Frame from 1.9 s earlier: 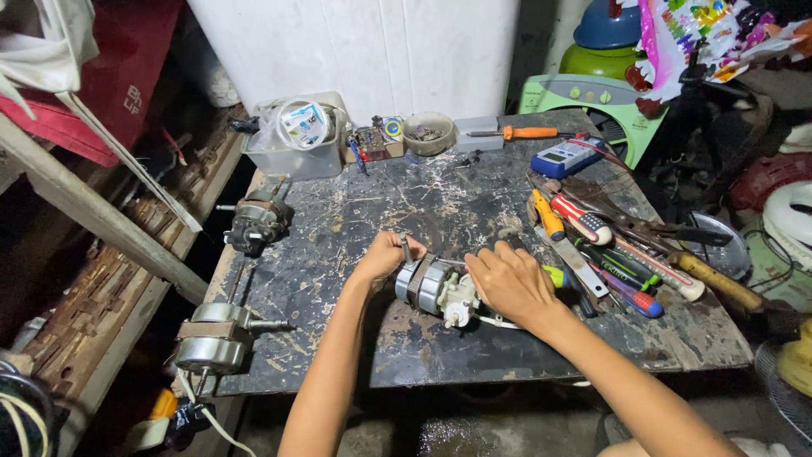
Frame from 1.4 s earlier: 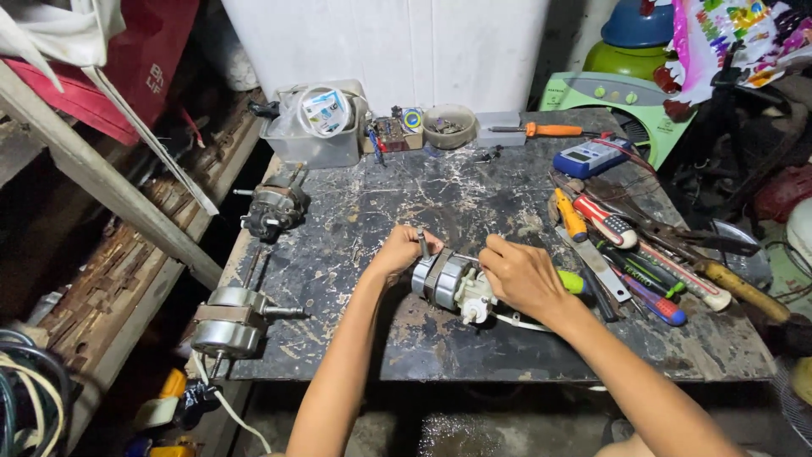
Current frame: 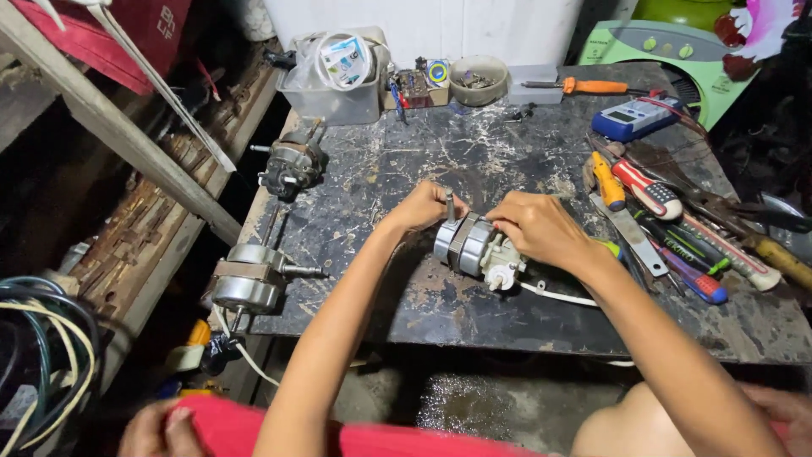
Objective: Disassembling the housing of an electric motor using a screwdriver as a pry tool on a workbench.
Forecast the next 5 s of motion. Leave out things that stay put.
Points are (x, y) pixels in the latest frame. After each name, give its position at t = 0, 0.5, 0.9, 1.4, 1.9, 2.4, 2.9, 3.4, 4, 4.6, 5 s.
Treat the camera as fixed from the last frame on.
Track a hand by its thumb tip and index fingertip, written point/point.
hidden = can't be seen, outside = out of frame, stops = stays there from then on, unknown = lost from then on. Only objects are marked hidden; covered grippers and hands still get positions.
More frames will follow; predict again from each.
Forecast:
silver fan motor with white gearbox: (475, 249) (468, 245) (467, 247) (487, 257) (488, 255) (490, 257) (477, 246) stops
lime-green handled screwdriver: (606, 248) (579, 234) (584, 237) (589, 240) (589, 245) (543, 243) (534, 231) (534, 240) (534, 237) (534, 232) (530, 228)
left hand: (465, 213)/(465, 210) (463, 211)/(464, 209) (456, 213)/(457, 212) (478, 171)/(488, 174) (480, 207)/(484, 204) (482, 212)/(487, 206) (418, 179)/(422, 165) (459, 207)/(460, 208) stops
right hand: (501, 223)/(495, 224) (495, 220)/(490, 219) (493, 221)/(491, 223) (505, 218)/(509, 220) (512, 220)/(513, 213) (541, 253)/(527, 231) (557, 240)/(538, 227) (552, 242)/(537, 239) (548, 254)/(537, 234) (541, 242)/(544, 225) (533, 236)/(543, 225)

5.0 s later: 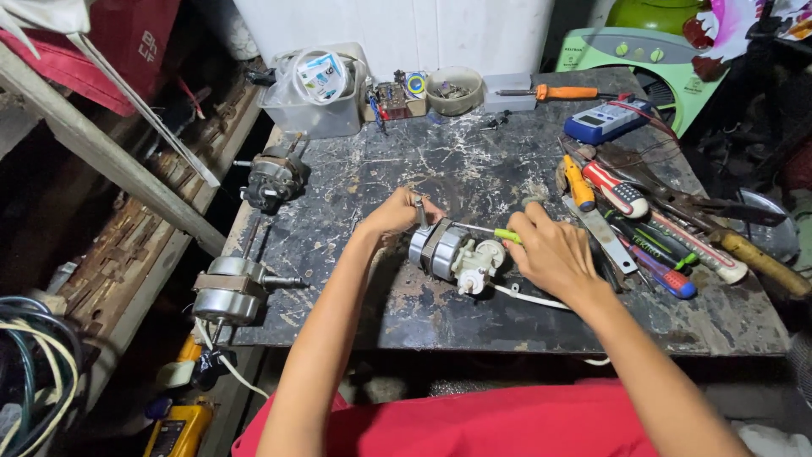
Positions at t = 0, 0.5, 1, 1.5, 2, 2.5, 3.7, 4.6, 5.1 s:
lime-green handled screwdriver: (505, 235) (500, 238) (488, 237) (500, 229) (516, 262) (539, 231) (508, 244) stops
left hand: (438, 218)/(441, 213) (441, 219)/(443, 214) (445, 219)/(446, 215) (444, 220)/(448, 217) (442, 218)/(448, 216) (432, 250)/(440, 220) (435, 258)/(431, 230) (428, 251)/(431, 228) (425, 250)/(430, 228)
right hand: (508, 242)/(517, 231) (499, 242)/(509, 239) (492, 234)/(503, 241) (484, 222)/(481, 217) (468, 235)/(470, 231) (509, 214)/(516, 209) (528, 261)/(515, 238) (536, 257)/(518, 241) (532, 254)/(516, 246)

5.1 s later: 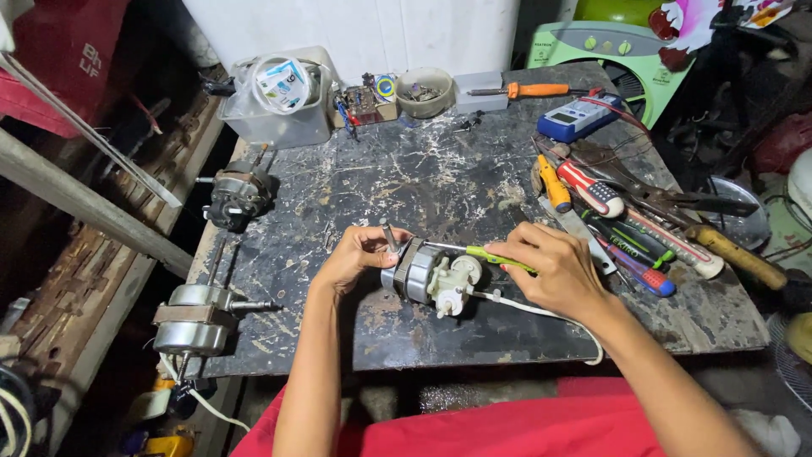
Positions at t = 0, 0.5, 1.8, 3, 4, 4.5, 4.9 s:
left hand: (399, 260)/(403, 236) (397, 261)/(402, 234) (410, 237)/(409, 233) stops
right hand: (507, 259)/(490, 252) (500, 260)/(498, 250) (487, 259)/(498, 251) (484, 272)/(472, 248) (498, 271)/(485, 250) (494, 266)/(489, 251) (493, 263)/(490, 247)

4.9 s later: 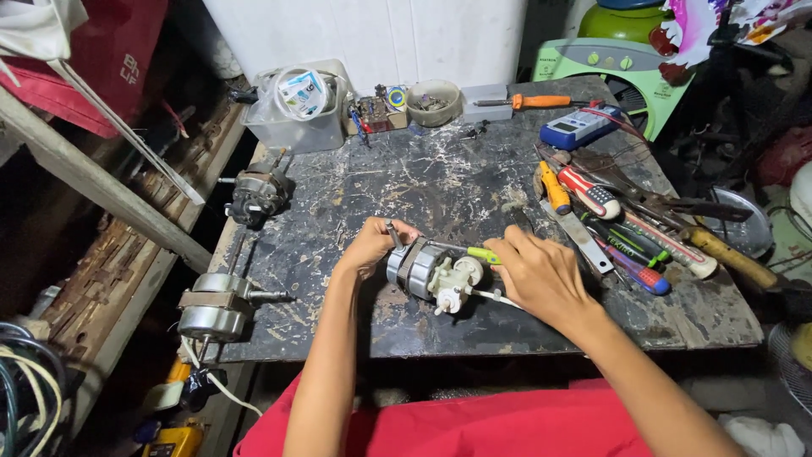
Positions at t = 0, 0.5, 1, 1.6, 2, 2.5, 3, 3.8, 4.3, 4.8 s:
right hand: (495, 261)/(492, 246) (491, 262)/(494, 254) (494, 268)/(497, 254) (503, 283)/(501, 255) (501, 285)/(500, 256) (504, 280)/(501, 254) (508, 266)/(499, 252) (501, 265)/(496, 253) (494, 286)/(495, 253) (498, 272)/(498, 250)

